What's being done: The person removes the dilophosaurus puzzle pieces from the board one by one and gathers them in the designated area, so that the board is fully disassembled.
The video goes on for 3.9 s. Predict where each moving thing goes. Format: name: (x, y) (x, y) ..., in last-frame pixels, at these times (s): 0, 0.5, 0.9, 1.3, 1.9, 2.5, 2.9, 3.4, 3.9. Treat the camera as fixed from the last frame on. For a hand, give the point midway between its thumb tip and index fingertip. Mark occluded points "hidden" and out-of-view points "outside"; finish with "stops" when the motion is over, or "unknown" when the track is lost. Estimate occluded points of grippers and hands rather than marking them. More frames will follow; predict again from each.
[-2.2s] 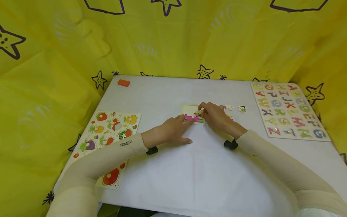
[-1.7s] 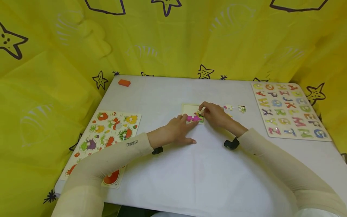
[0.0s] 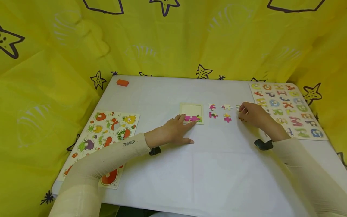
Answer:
pink and green corner jigsaw piece: (187, 118) (187, 118) (187, 118) (186, 117) (186, 117) (185, 116) (185, 116) (186, 114) (198, 111)
left hand: (198, 132) (197, 131) (193, 132) (187, 131) (185, 132) unknown
right hand: (242, 113) (201, 112) (192, 112) (189, 116) (189, 117) (188, 116) (189, 114) (189, 112) (203, 108)

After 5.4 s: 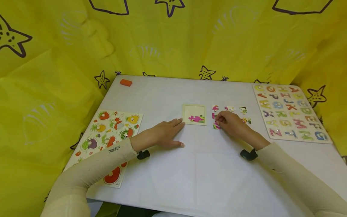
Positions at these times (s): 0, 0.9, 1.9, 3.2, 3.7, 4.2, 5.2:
bright pink jigsaw piece: (194, 119) (194, 119) (194, 119) (197, 116) (224, 113) (231, 130) (230, 129)
right hand: (219, 122) (199, 118) (199, 119) (203, 114) (230, 114) (238, 129) (233, 126)

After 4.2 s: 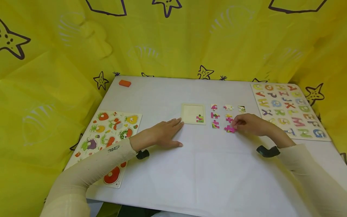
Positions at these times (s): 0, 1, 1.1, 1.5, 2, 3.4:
green and pink striped jigsaw piece: (200, 119) (200, 119) (200, 119) (200, 119) (200, 118) (224, 113)
right hand: (237, 128) (232, 125) (228, 124) (210, 119) (203, 118) (229, 113)

